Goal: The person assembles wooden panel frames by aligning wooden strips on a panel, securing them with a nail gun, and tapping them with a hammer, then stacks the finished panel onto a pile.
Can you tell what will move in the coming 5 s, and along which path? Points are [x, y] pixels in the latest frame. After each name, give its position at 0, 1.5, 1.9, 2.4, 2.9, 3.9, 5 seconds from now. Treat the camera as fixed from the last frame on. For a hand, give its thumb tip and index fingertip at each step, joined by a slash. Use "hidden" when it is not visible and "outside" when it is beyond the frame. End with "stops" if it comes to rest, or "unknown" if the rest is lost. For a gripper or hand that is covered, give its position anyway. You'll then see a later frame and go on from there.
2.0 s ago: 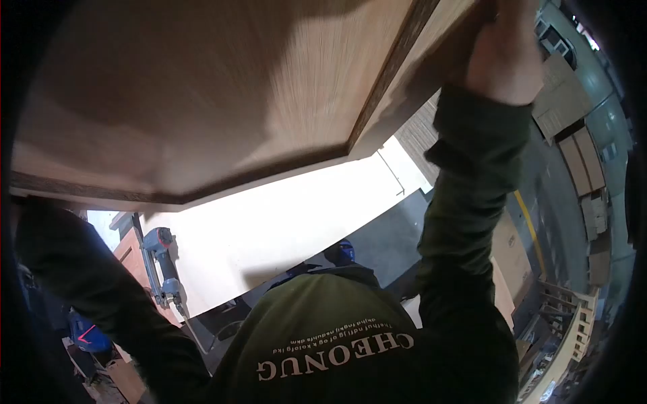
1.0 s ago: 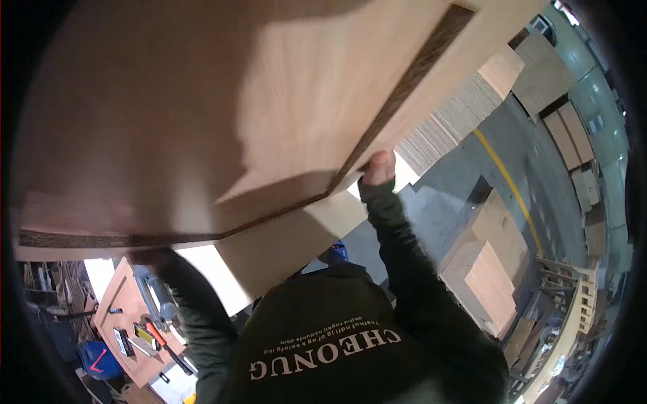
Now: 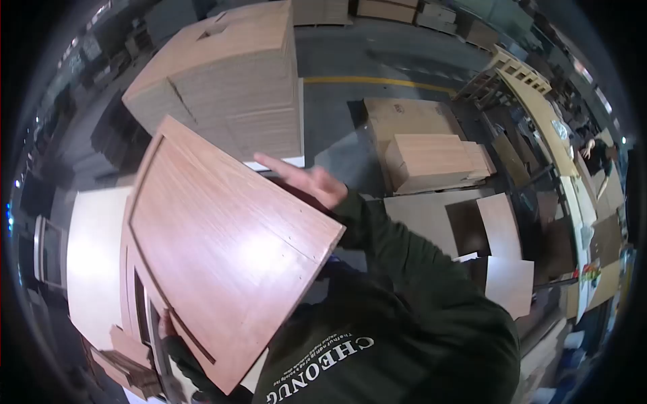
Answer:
framed wooden panel: [222, 247] [322, 9] outside outside [382, 5] outside outside
left hand: [161, 307]/[165, 303] [345, 17]/[345, 16] [360, 2]/[361, 0] outside outside outside [245, 2]/[240, 5]
right hand: [303, 181]/[259, 163] [352, 43]/[355, 50] [379, 13]/[386, 15] outside [401, 16]/[392, 18] [422, 24]/[420, 19] outside

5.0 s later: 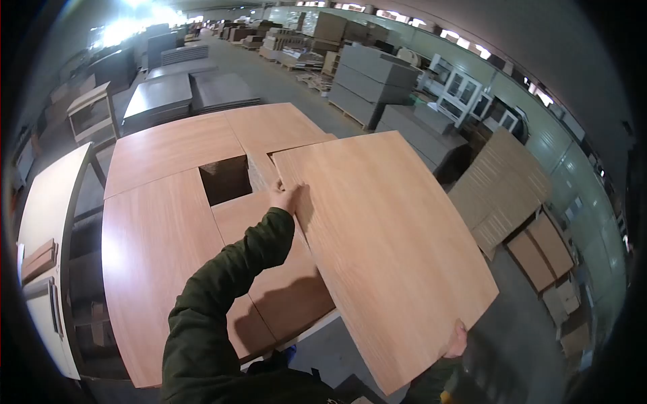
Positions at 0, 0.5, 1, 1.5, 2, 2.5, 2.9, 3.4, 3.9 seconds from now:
framed wooden panel: [389, 247] [347, 207] [379, 206] [359, 202] [364, 211] [370, 213] [374, 212] [373, 214] [391, 205]
left hand: [301, 182]/[294, 176] [279, 186]/[264, 180] [315, 272]/[304, 258] [314, 268]/[304, 263] [333, 273]/[335, 284] [345, 297]/[322, 284] [337, 285]/[320, 283] [324, 281]/[317, 289] [335, 287]/[326, 285]
right hand: [461, 330]/[456, 313] [444, 256]/[445, 260] [425, 231]/[425, 224] [429, 227]/[431, 220] [433, 227]/[426, 219] [422, 235]/[424, 218] [436, 221]/[423, 216] [431, 220]/[419, 220] [421, 230]/[414, 225]

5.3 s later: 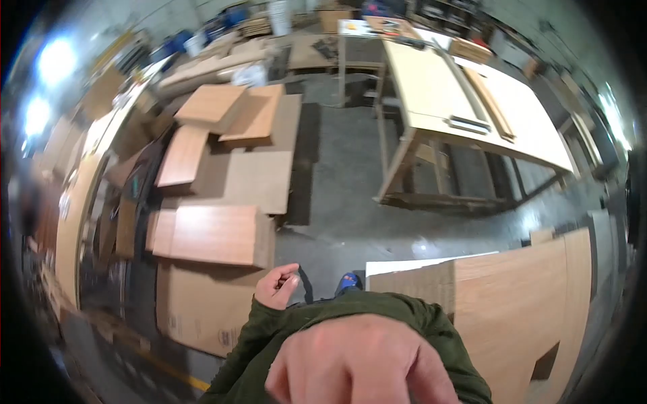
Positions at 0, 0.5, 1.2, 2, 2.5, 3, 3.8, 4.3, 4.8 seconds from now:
plain wooden panel: [212, 105] [212, 105] [212, 105] [212, 105] [212, 105] [219, 106] [293, 65] [405, 70] [418, 86]
left hand: [294, 280]/[294, 269] [326, 188]/[326, 182] [322, 70]/[323, 70] [334, 44]/[332, 44] [239, 92]/[237, 94] [218, 119]/[211, 126] [268, 86]/[278, 87] [358, 55]/[357, 61] [388, 48]/[384, 50]
right hand: [469, 401]/outside [451, 67]/[422, 32] outside outside [286, 44]/[286, 48] [240, 93]/[241, 85] [308, 35]/[313, 36] [415, 59]/[419, 63] [435, 95]/[446, 101]

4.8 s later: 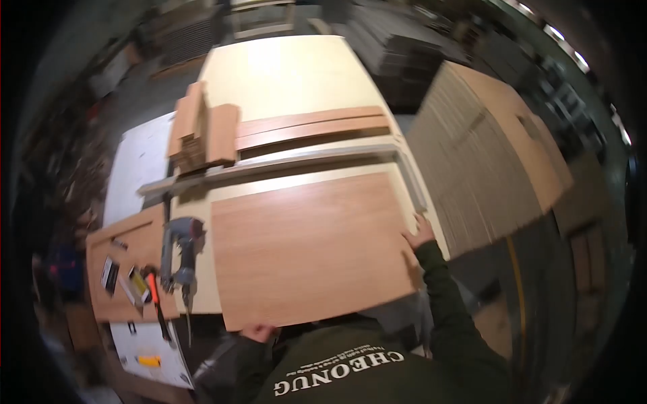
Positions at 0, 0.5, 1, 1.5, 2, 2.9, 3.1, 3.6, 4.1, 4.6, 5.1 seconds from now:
plain wooden panel: [313, 252] [316, 231] [317, 234] [325, 247] stops
long wooden strip: [313, 131] [313, 131] [313, 131] [308, 136] [310, 192] [295, 171] [292, 171] [298, 171] [312, 170] [311, 174] [314, 176]
grey pneumatic nail gun: [184, 252] [184, 252] [184, 252] [184, 252] [184, 252] [184, 252] [184, 252] [184, 252] [179, 236] [225, 173] [229, 176]
left hand: [269, 322]/[270, 328] [238, 273]/[223, 260] [245, 259]/[234, 254] [239, 252]/[232, 252] [221, 211]/[206, 206] [236, 188]/[227, 183] [236, 187]/[227, 182] [200, 209]/[187, 199] [189, 242]/[178, 230] [222, 182]/[227, 176] [227, 184]/[232, 177]
right hand: [404, 232]/[415, 215] [360, 289]/[362, 253] [324, 183]/[324, 162] [309, 134]/[304, 127] [302, 186]/[297, 183] [282, 177]/[285, 151] [282, 178]/[284, 153] [284, 179]/[284, 152] [291, 175]/[293, 151] stops

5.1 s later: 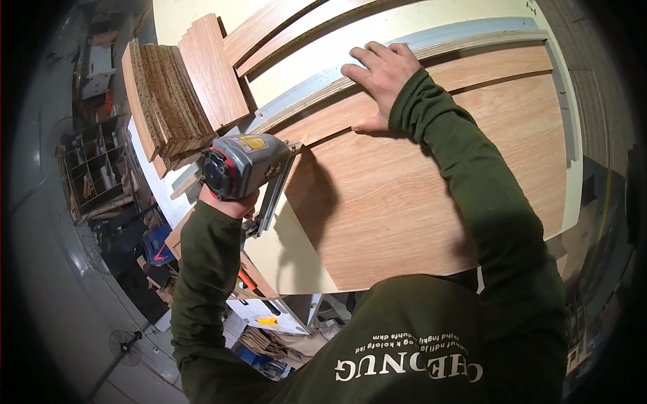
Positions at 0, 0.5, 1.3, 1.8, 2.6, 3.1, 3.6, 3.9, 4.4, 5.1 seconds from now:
long wooden strip: [404, 93] [403, 92] [428, 81] [424, 79] [423, 77] [423, 77] [427, 76] [427, 77] [425, 77] [402, 72]
grey pneumatic nail gun: [248, 170] [237, 153] [308, 131] [340, 116] [315, 122] [451, 116] [453, 85] [451, 81] [438, 59] [283, 317]
left hand: [251, 188]/[253, 167] [242, 171]/[243, 159] [314, 155]/[319, 123] [333, 137]/[354, 97] [318, 144]/[315, 107] [446, 149]/[444, 108] [456, 115]/[445, 102] [447, 105]/[440, 92] [435, 87]/[424, 70] [294, 307]/[280, 306]
right hand: [363, 113]/[352, 65] [364, 112]/[353, 66] [478, 87]/[476, 30] [479, 80]/[480, 28] [474, 77]/[474, 28] [538, 78]/[518, 20] [534, 70]/[520, 19] [534, 69]/[521, 20] [536, 71]/[522, 21] [530, 132]/[541, 93]

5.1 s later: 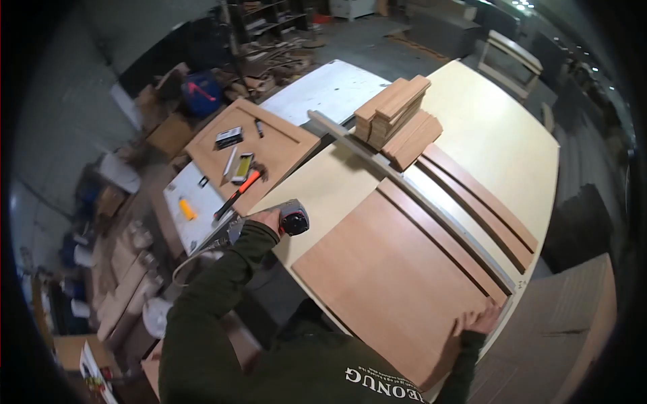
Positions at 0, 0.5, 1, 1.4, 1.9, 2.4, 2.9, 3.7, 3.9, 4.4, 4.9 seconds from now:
grey pneumatic nail gun: [275, 222] [300, 202] [300, 202] [300, 202] [300, 202] [300, 202] [300, 202] [300, 202] [300, 202] [300, 202] [288, 202]
short wooden strip: hidden [366, 89] [381, 97] [362, 85] [391, 285] [462, 344] [479, 347] [486, 333] [487, 331] [483, 330] [480, 333]
short wooden strip: hidden hidden [380, 109] [360, 95] [375, 268] [365, 247] [365, 247] [365, 247] [375, 245] [382, 245] [382, 245]
left hand: [283, 230]/[278, 217] [331, 164]/[329, 145] [366, 127]/[367, 108] [341, 131]/[340, 110] [329, 276]/[341, 261] [408, 333]/[425, 313] [453, 354]/[470, 331] [468, 315]/[475, 305] [401, 236]/[398, 221] [362, 200]/[353, 191] [285, 212]/[279, 183]
right hand: [465, 318]/[488, 301] [365, 314]/[390, 307] [365, 306]/[395, 303] [352, 223]/[379, 207] [375, 283]/[385, 291] [443, 353]/[457, 355] [432, 376]/[462, 364] [479, 319]/[507, 314] stops

